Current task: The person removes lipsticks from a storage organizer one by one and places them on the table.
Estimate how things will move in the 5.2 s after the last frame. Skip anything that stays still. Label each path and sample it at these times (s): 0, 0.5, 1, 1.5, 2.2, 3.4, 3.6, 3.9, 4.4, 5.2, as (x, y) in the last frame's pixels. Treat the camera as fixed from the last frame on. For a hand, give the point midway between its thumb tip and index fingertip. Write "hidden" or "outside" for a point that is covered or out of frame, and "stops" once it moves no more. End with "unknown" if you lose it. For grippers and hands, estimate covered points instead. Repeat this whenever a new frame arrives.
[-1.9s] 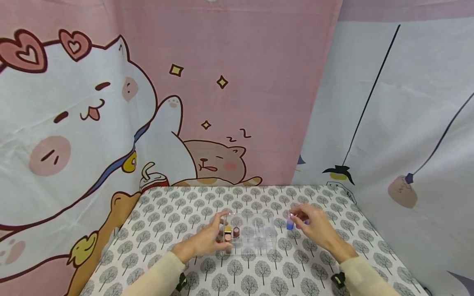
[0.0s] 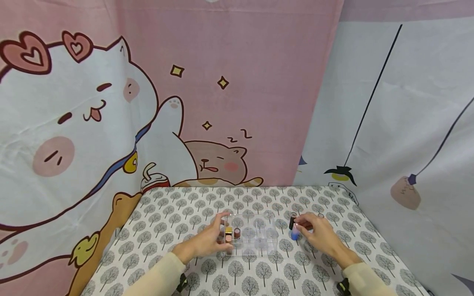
right hand: (301, 225) (302, 224) (303, 219) (295, 218) (275, 222) (249, 229) (246, 231) (243, 231) (242, 232) (243, 235)

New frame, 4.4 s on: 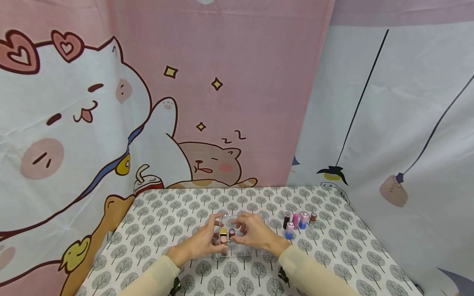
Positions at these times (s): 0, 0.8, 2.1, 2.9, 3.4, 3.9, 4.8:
reddish-brown lipstick: (232, 234) (233, 234) (235, 228) (246, 224) (259, 221) (273, 214) (295, 209)
right hand: (236, 233) (238, 236) (239, 230) (249, 225) (263, 222) (277, 214) (298, 208)

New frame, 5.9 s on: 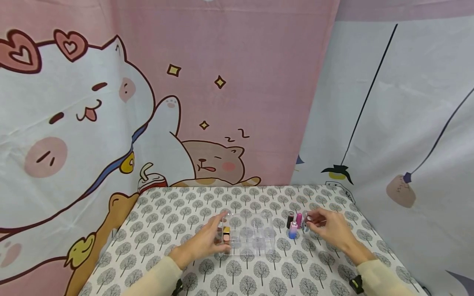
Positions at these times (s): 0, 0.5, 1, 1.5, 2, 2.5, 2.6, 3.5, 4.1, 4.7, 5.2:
right hand: (314, 222) (311, 227) (310, 228) (310, 227) (312, 217) (305, 213) (303, 213) (276, 220) (252, 228) (238, 230) (235, 231)

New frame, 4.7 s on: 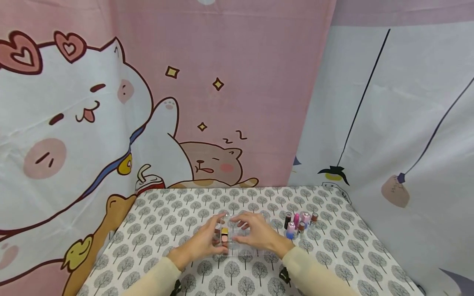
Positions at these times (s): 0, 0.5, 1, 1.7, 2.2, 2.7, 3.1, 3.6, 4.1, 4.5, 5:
yellow lipstick with black band: (224, 232) (224, 232) (224, 232) (225, 232) (225, 230) (229, 227) (235, 225) (249, 223) (262, 218) (276, 214) (290, 211)
right hand: (236, 231) (233, 232) (231, 233) (232, 232) (232, 229) (235, 225) (242, 223) (255, 220) (270, 216) (284, 211) (299, 207)

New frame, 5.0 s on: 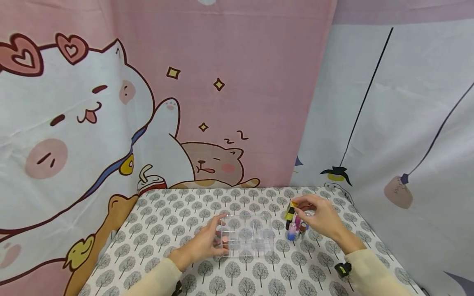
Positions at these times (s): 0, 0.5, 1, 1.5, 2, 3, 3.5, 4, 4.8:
yellow lipstick with black band: (291, 211) (306, 209) (315, 213) (315, 221) (313, 228) stops
right hand: (300, 208) (315, 206) (323, 210) (324, 218) (321, 225) (319, 227) (322, 222) (316, 214) (301, 214)

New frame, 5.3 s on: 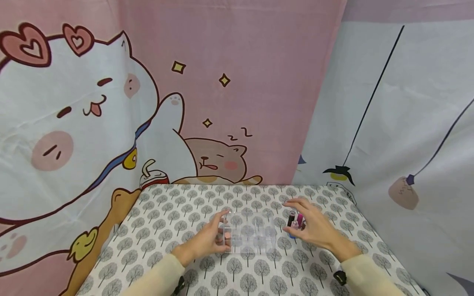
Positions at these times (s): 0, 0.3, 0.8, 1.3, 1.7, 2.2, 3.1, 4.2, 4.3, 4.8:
right hand: (289, 217) (278, 223) (260, 227) (244, 230) (239, 233) (234, 237) (230, 238) (231, 238) (232, 236) (233, 230)

